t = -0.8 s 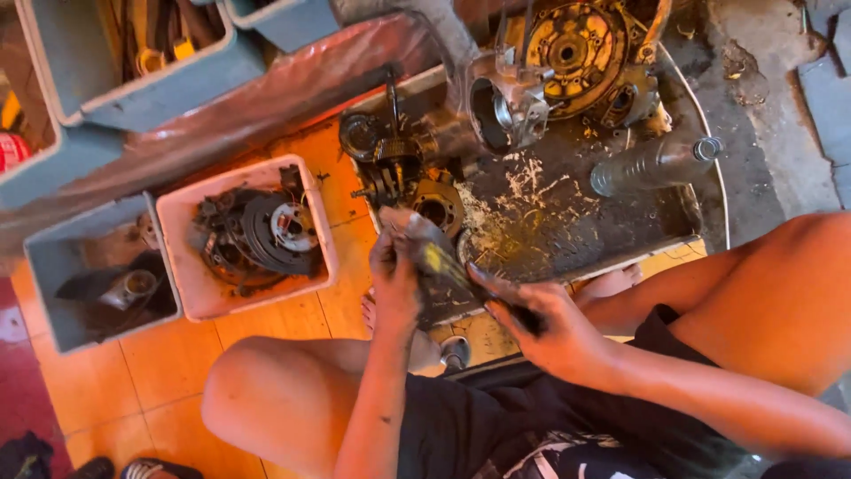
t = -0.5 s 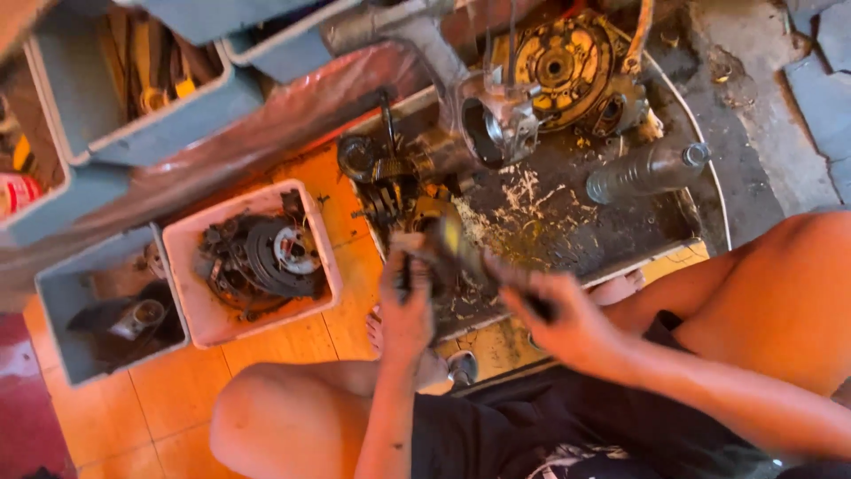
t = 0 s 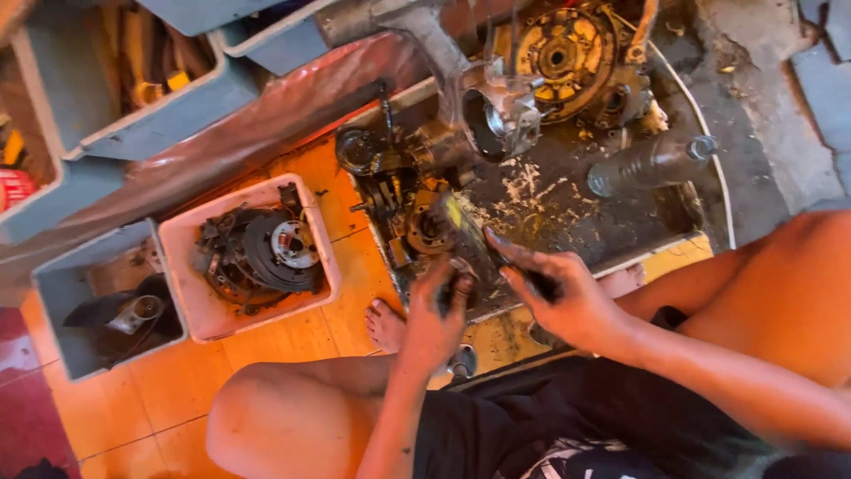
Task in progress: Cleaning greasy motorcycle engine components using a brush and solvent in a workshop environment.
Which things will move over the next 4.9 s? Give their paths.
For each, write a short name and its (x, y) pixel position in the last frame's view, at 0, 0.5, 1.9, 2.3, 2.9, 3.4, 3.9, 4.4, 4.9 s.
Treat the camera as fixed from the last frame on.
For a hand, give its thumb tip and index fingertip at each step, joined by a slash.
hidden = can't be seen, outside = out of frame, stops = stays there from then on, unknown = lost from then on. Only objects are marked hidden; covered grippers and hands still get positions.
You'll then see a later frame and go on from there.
wire brush with yellow tip and black handle: (495, 253) (497, 278) (509, 271) (512, 258) (520, 259) (532, 272) (511, 287) stops
small greasy metal engine part: (455, 277) (425, 250) (437, 253) (457, 269) (472, 288) (428, 262) (465, 275) (470, 277) (472, 288)
left hand: (469, 267)/(457, 244) (458, 256)/(437, 245) (467, 263)/(465, 256) (465, 268)/(458, 252) (479, 288)/(472, 265) (424, 273)/(412, 245) (454, 279)/(450, 263) (457, 284)/(467, 294) (472, 299)/(473, 288)
right hand: (504, 309)/(485, 287) (502, 298)/(495, 265) (519, 281)/(505, 237) (517, 299)/(502, 283) (521, 280)/(505, 255) (540, 302)/(531, 302) (528, 300)/(505, 276) stops

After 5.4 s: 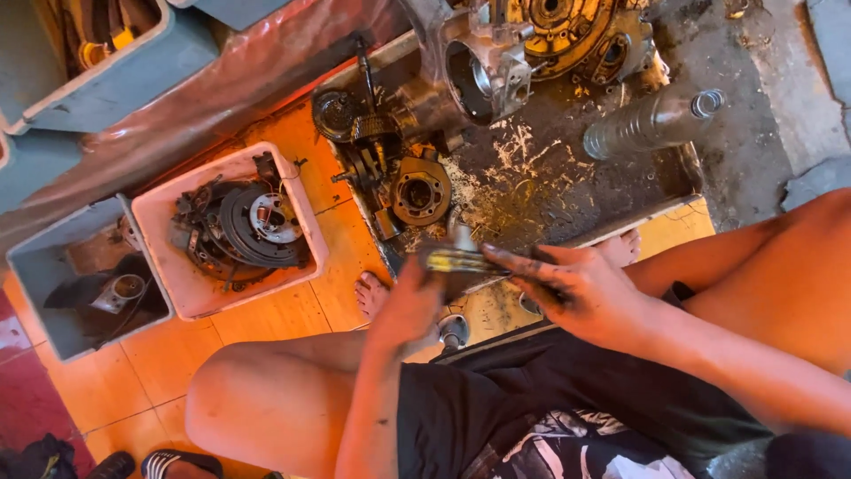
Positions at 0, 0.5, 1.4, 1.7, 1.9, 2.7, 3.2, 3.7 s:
wire brush with yellow tip and black handle: (492, 269) (527, 235) (475, 270) (472, 250) (483, 258) (489, 269) (474, 247) (473, 268)
small greasy metal engine part: (459, 253) (424, 250) (403, 227) (423, 220) (402, 206) (389, 227) (415, 221) (379, 239)
left hand: (447, 288)/(456, 266) (378, 263)/(420, 250) (353, 243)/(412, 214) (381, 228)/(435, 216) (387, 207)/(415, 234) (401, 266)/(424, 236) (389, 215)/(432, 188) (321, 237)/(345, 224)
right hand: (526, 270)/(495, 249) (550, 248)/(526, 219) (505, 287)/(471, 270) (502, 282)/(477, 268) (504, 285)/(484, 272) (504, 280)/(485, 269) (498, 275)/(476, 261) (501, 288)/(479, 282)

